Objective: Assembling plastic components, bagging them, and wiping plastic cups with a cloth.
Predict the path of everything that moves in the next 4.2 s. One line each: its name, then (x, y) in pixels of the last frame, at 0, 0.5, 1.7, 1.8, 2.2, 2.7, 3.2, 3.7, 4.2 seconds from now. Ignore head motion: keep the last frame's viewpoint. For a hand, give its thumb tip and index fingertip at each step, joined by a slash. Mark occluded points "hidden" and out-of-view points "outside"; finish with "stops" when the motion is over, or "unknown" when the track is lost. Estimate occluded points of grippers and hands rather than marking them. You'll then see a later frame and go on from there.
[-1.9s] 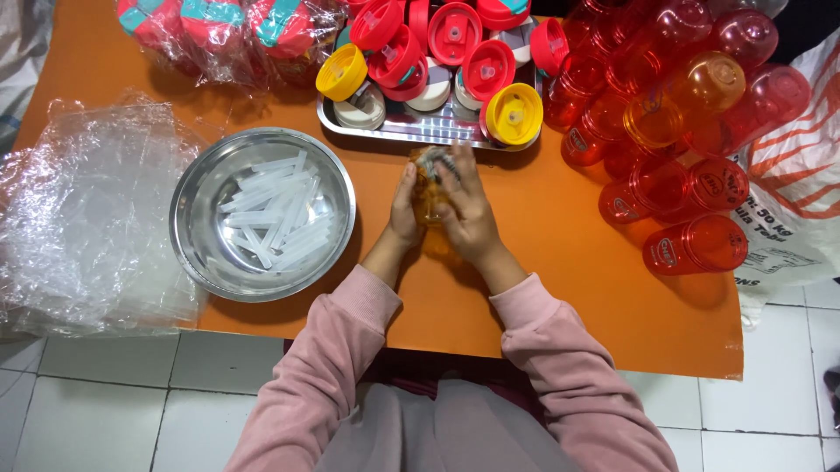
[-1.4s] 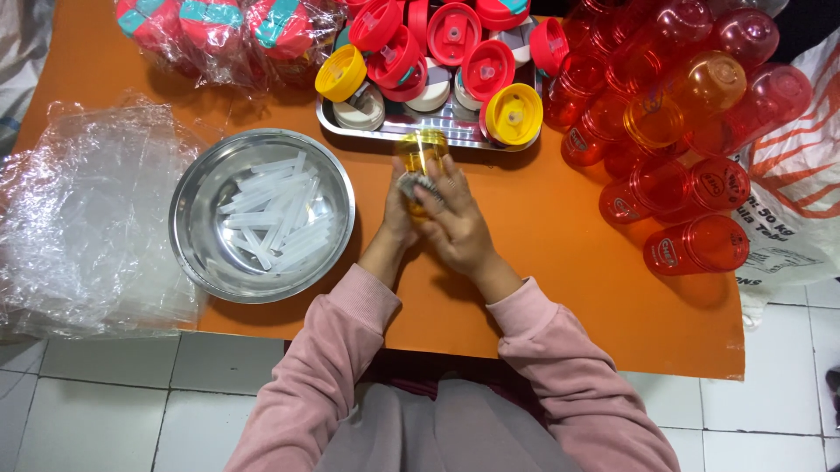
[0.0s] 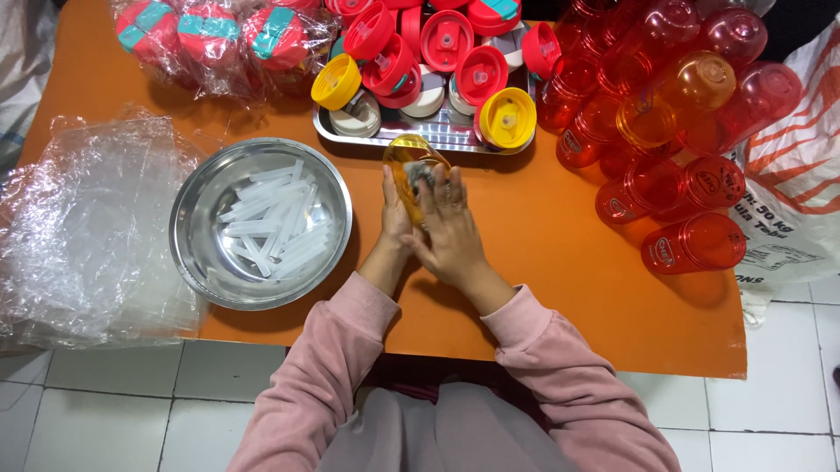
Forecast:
yellow transparent plastic cup: (412, 172) (417, 174) (448, 179) (459, 187) (415, 173) (429, 194) (420, 188) (417, 181) (410, 180)
black-and-white striped cloth: (423, 176) (439, 163) (478, 175) (487, 191) (420, 172) (456, 174) (439, 178) stops
left hand: (385, 164)/(425, 156) (390, 165)/(428, 156) (453, 211)/(416, 146) (458, 214)/(433, 156) (426, 181)/(415, 153) (428, 187)/(434, 156) (395, 167)/(422, 152) (401, 168)/(414, 153) (381, 163)/(413, 149)
right hand: (403, 237)/(420, 179) (413, 223)/(434, 170) (486, 197)/(474, 150) (506, 189)/(477, 148) (413, 236)/(424, 177) (447, 218)/(459, 166) (435, 224)/(448, 168) (426, 228)/(442, 172) (441, 231)/(445, 172)

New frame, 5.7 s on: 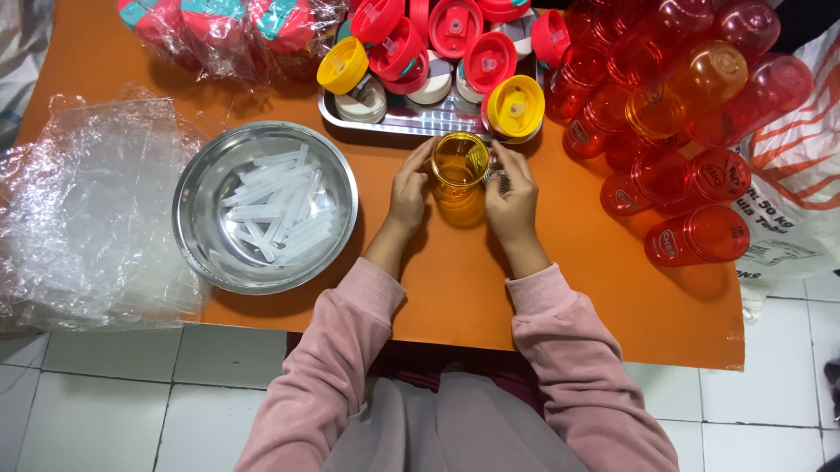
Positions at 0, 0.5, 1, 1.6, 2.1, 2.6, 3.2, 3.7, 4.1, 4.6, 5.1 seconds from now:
black-and-white striped cloth: (496, 177) (504, 189) (504, 189) (504, 189) (504, 189) (492, 174) (523, 157) (457, 150) (484, 138) (469, 157) (494, 181)
translucent white plastic straw: hidden hidden hidden (293, 199) (390, 158) (444, 128) (455, 132) (462, 150) (468, 164) (472, 151) (469, 159)
left hand: (424, 178)/(436, 138) (354, 169)/(363, 144) (294, 230)/(280, 202) (303, 231)/(282, 194) (375, 185)/(385, 180) (448, 140)/(450, 122) (448, 153)/(456, 137) (451, 171)/(445, 183) (467, 175)/(461, 174) (464, 177)/(453, 184) (453, 177)/(462, 187)
right hand: (500, 177)/(494, 139) (432, 183)/(411, 177) (317, 221)/(292, 201) (294, 203)/(290, 198) (378, 165)/(381, 143) (491, 185)/(494, 166) (521, 164)/(523, 157) (463, 173)/(455, 150) (483, 153)/(482, 139) (472, 162)/(470, 152) (509, 157)/(498, 139)

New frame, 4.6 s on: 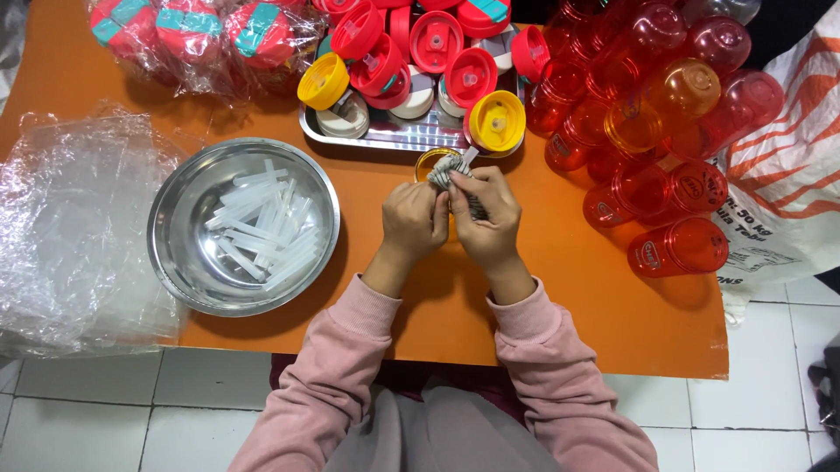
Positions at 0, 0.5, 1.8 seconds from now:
black-and-white striped cloth: (454, 178) (479, 202) (470, 201)
translucent white plastic straw: (458, 170) (454, 180) (470, 188)
left hand: (450, 197)/(440, 203) (439, 199)/(448, 207) (458, 212)/(449, 229)
right hand: (457, 183)/(455, 173) (494, 178)/(483, 159) (473, 194)/(466, 206)

